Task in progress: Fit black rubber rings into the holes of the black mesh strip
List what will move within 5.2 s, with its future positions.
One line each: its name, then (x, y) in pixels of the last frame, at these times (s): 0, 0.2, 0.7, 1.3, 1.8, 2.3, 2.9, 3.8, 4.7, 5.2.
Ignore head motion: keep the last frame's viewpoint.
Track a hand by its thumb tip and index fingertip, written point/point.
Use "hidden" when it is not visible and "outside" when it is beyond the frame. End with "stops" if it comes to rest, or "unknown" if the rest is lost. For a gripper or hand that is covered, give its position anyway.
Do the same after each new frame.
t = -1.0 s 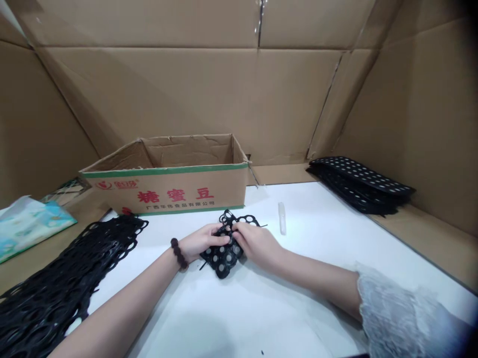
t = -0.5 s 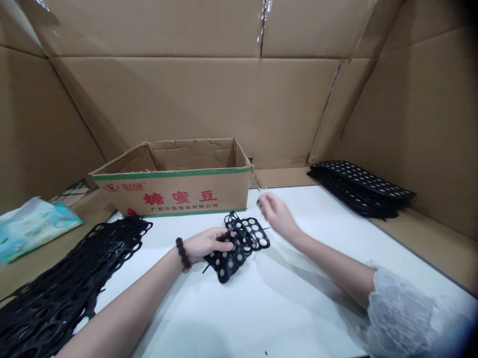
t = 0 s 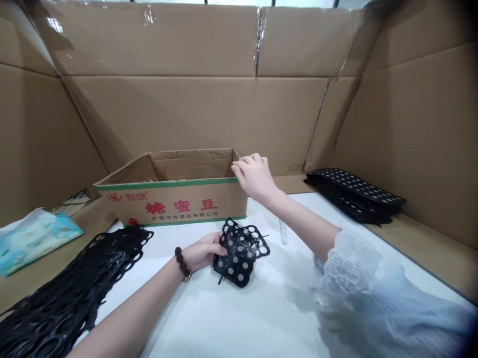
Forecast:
black perforated rubber mesh strip: (238, 254) (238, 260) (241, 255) (239, 255) (241, 252) (234, 245) (232, 244) (238, 234) (238, 238) (241, 237)
left hand: (231, 253)/(239, 241) (232, 251)/(238, 247) (234, 253)/(240, 248) (233, 250)/(240, 240) (233, 256)/(236, 256) (231, 245)/(237, 237) (231, 244)/(234, 242) (237, 232)/(244, 229) (240, 238)/(243, 234) (243, 235)/(246, 232)
right hand: (234, 168)/(236, 174) (231, 253)/(233, 232) (238, 235)/(241, 240) (233, 234)/(232, 232) (262, 200)/(258, 207) (245, 231)/(242, 231) (235, 239)/(237, 240) (246, 213)/(248, 220) (246, 216)/(250, 225) (255, 210)/(255, 219)

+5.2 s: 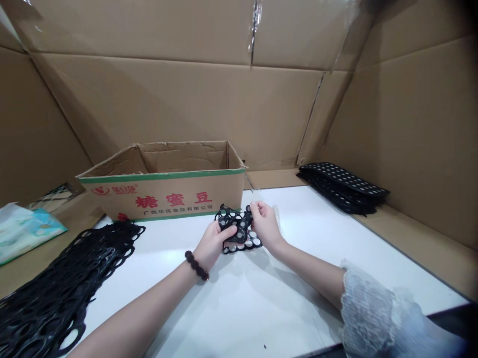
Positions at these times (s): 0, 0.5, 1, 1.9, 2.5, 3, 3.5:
black perforated rubber mesh strip: (237, 229) (234, 230) (233, 231) (232, 233) (242, 236) (241, 238) (248, 243)
left hand: (239, 227)/(242, 223) (235, 226)/(237, 221) (234, 226)/(236, 223) (236, 229)/(237, 226) (244, 248)/(248, 236) (239, 242)/(241, 237) (243, 248)/(243, 248)
right hand: (250, 202)/(250, 211) (245, 204)/(245, 214) (245, 213)/(239, 216) (242, 226)/(246, 237) (233, 143)/(228, 150) (234, 241)/(229, 225) (269, 188)/(269, 196)

